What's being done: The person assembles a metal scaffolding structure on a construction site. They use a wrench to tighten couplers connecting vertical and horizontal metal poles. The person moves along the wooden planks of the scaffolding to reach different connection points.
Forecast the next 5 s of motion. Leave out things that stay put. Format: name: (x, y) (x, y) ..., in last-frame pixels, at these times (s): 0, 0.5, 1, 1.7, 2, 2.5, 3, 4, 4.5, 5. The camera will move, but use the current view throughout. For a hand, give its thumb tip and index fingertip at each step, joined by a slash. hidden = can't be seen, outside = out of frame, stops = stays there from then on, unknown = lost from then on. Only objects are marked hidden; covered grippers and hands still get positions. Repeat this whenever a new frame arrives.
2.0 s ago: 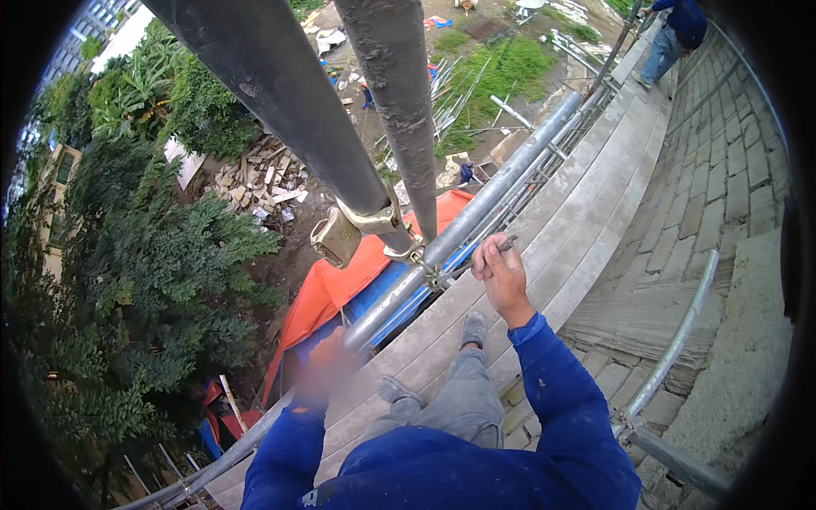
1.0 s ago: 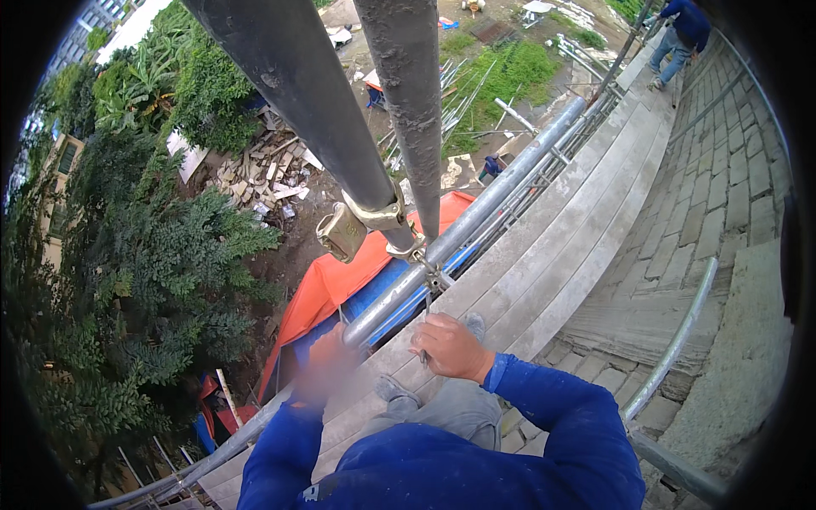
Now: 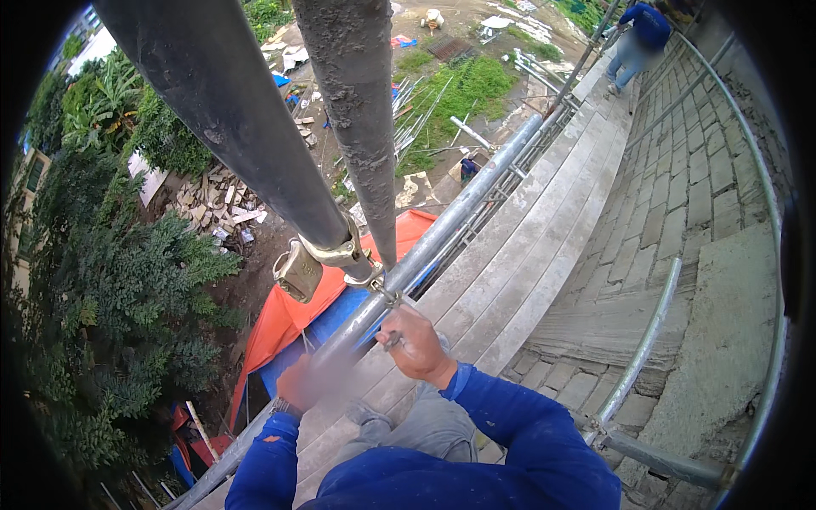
metal wrench: (393, 329) (373, 352) (448, 276) (430, 273) (397, 357) (448, 276) (428, 284) (415, 311) (403, 323) (411, 316)
long silver scaffold pipe: (358, 325) (357, 325) (356, 325) (359, 323) (359, 322) (358, 325) (357, 326) (329, 343) (357, 321) (366, 317)
left hand: (323, 382)/(310, 366) (325, 378)/(312, 365) (323, 380)/(310, 366) (323, 382)/(309, 367) (322, 383)/(308, 368) (324, 382)/(310, 366) (323, 383)/(310, 367) (370, 391)/(391, 369) (352, 358)/(341, 325) (351, 350)/(341, 324)
right hand: (386, 328)/(392, 328) (375, 358)/(376, 353) (456, 264)/(447, 276) (422, 274)/(416, 282) (391, 371)/(394, 370) (447, 266)/(444, 276) (411, 288)/(412, 295) (414, 293)/(407, 302) (401, 295)/(395, 305) (397, 303)/(399, 311)

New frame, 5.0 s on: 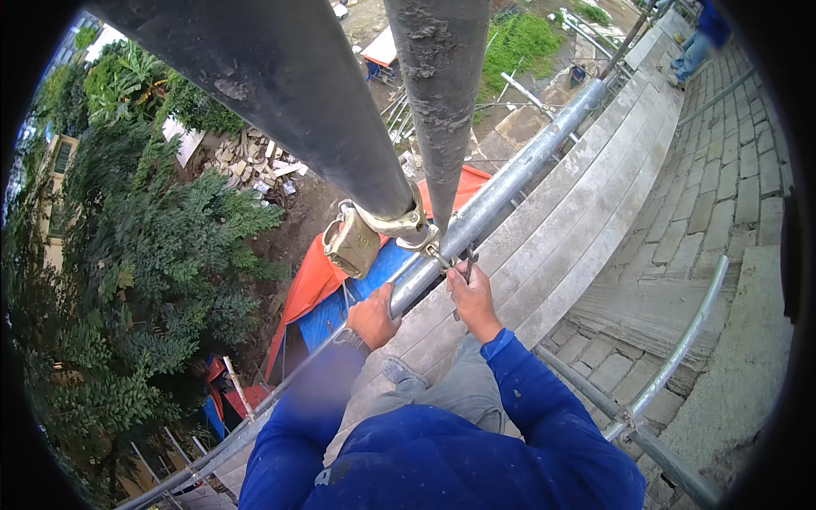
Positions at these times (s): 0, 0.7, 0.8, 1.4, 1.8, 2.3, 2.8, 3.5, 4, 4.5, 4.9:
metal wrench: (464, 283) (456, 293) (454, 293) (459, 285) (518, 283) (544, 268) (510, 272) (434, 279) (436, 297) (337, 340) (348, 356)
long silver scaffold pipe: (417, 282) (416, 277) (417, 276) (417, 278) (426, 280) (425, 291) (481, 241) (391, 333) stops
left hand: (399, 315)/(390, 288) (399, 314)/(389, 289) (398, 314)/(389, 288) (396, 315)/(389, 290) (404, 323)/(396, 297) (406, 329)/(396, 306) (470, 323)/(465, 295) (449, 300)/(449, 310) (444, 313)/(448, 322) (349, 350)/(365, 353) (359, 367)/(372, 365)
right hand: (451, 269)/(452, 277) (457, 264)/(447, 274) (456, 264)/(445, 272) (446, 274)/(453, 277) (504, 277)/(502, 288) (533, 260)/(526, 269) (482, 274)/(465, 289) (753, 383)/(756, 346) unknown

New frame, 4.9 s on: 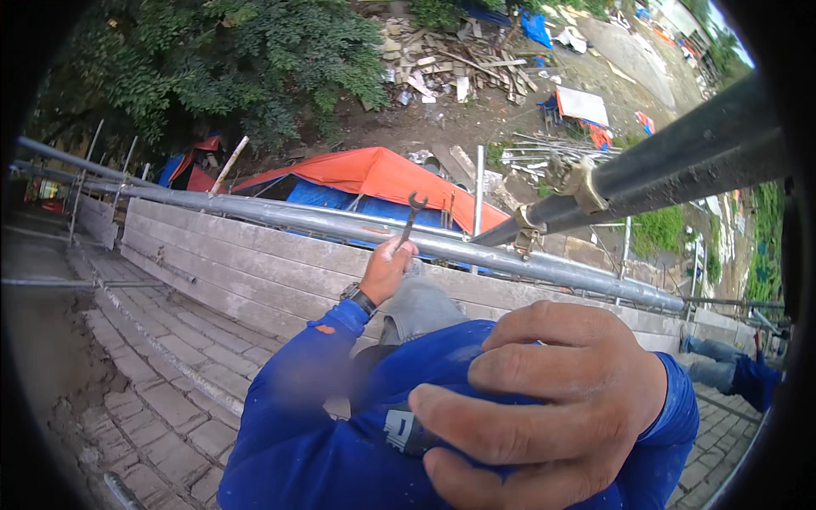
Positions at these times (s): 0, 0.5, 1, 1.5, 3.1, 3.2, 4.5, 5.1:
metal wrench: (407, 228) (413, 216) (444, 220) (428, 219) (428, 200) (429, 201) (525, 188) (539, 184)
left hand: (406, 243)/(411, 253) (417, 233)/(416, 242) (440, 239)/(439, 243) (425, 239)/(425, 240) (418, 216)/(424, 224) (418, 216)/(425, 225) (534, 192)/(536, 196) (548, 191)/(543, 195)
right hand: (480, 426)/(439, 423) (603, 282)/(607, 259) (728, 204)/(742, 179) (737, 161)/(731, 141) (700, 155)/(747, 148) (696, 153)/(742, 143) (712, 153)/(747, 143) (704, 137)/(725, 119)

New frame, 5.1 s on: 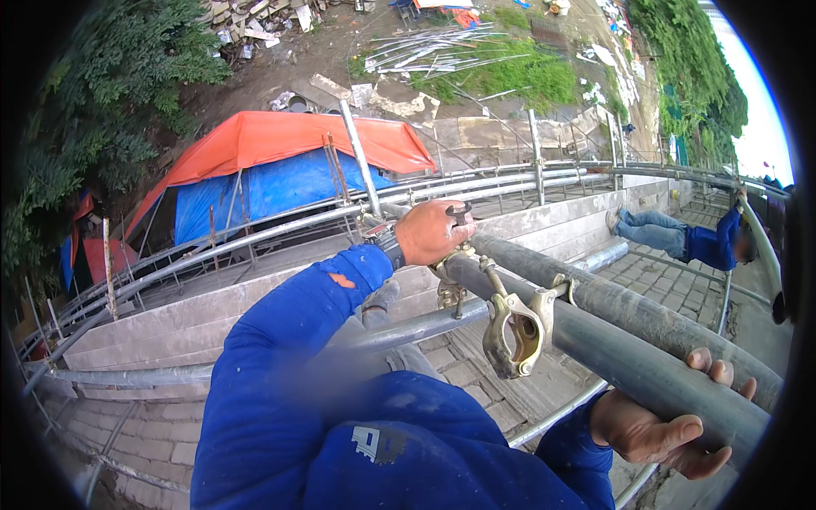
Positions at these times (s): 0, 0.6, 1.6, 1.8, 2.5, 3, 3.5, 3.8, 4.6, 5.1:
metal wrench: (456, 215) (440, 249) (413, 253) (427, 253) (427, 246) (427, 242) (425, 244) (425, 248) hidden hidden
left hand: (471, 230)/(464, 228) (454, 251)/(459, 246) (422, 264)/(429, 251) (416, 259)/(422, 247) (420, 239)/(416, 231) (403, 247)/(408, 240) (400, 252)/(404, 247) (400, 256)/(403, 252) (415, 257)/(420, 250) (416, 256)/(433, 258)
right hand: (708, 421)/(725, 451) (705, 422)/(725, 451) (699, 393)/(732, 437) (698, 386)/(733, 433) (706, 386)/(741, 407) (708, 393)/(738, 430) (706, 414)/(730, 444) (705, 416)/(730, 444) (687, 407)/(725, 460) (690, 403)/(729, 453)

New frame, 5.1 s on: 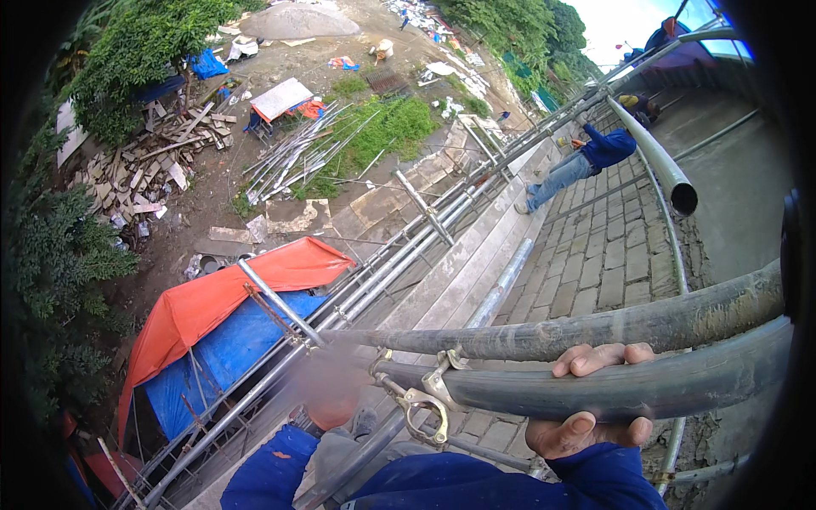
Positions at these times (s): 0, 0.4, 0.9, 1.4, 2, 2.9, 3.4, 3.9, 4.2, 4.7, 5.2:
metal wrench: hidden hidden hidden hidden hidden hidden (342, 383) (363, 375) (371, 370) hidden hidden
left hand: (352, 384)/(364, 380) (398, 355)/(407, 349) (436, 307)/(442, 303) (429, 293)/(427, 292) (394, 330)/(396, 333) (330, 363)/(332, 368) (339, 395)/(337, 384) (374, 385)/(379, 365) (373, 382)/(378, 361) (398, 367)/(398, 352) (426, 334)/(418, 331)
right hand: (582, 406)/(651, 425) (574, 408)/(650, 422) (572, 414)/(648, 425) (587, 418)/(658, 405) (612, 448)/(648, 353) (582, 410)/(641, 426) (585, 417)/(645, 417) (586, 409)/(651, 419) (572, 406)/(642, 424) (562, 406)/(635, 429) (563, 406)/(641, 431)

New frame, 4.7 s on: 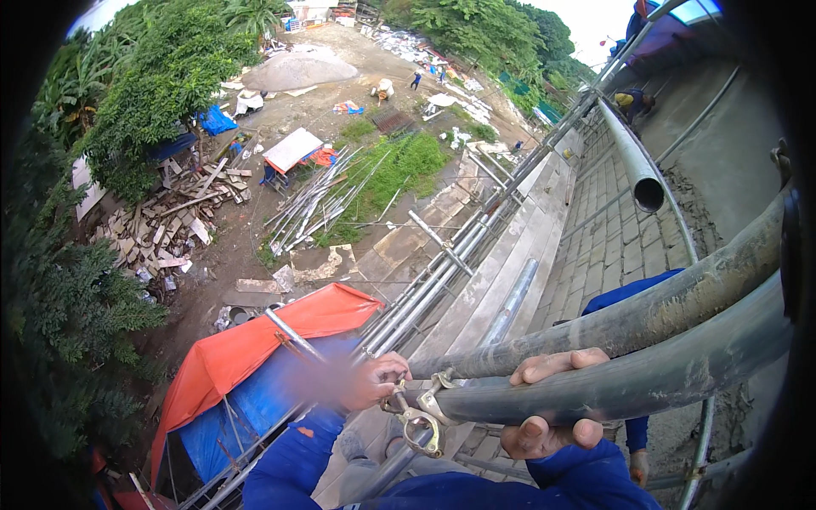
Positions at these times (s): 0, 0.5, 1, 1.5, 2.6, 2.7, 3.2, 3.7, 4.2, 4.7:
metal wrench: hidden hidden hidden hidden (368, 397) (360, 398) (352, 406) (341, 416) (342, 421) (345, 428)
left hand: (405, 393)/(406, 381) (429, 362)/(424, 360) (443, 331)/(441, 321) (417, 341)/(418, 342) (352, 397)/(357, 399) (346, 396)/(349, 399) (348, 414)/(343, 419) (348, 419)/(345, 423) (352, 420)/(350, 417) (355, 428)/(357, 420)
right hand: (525, 413)/(590, 430) (524, 412)/(593, 433) (528, 416)/(594, 428) (522, 412)/(590, 435) (514, 428)/(580, 440) (505, 419)/(568, 438) (506, 418)/(573, 438) (507, 419)/(570, 441) (516, 419)/(575, 443) (513, 421)/(577, 442)

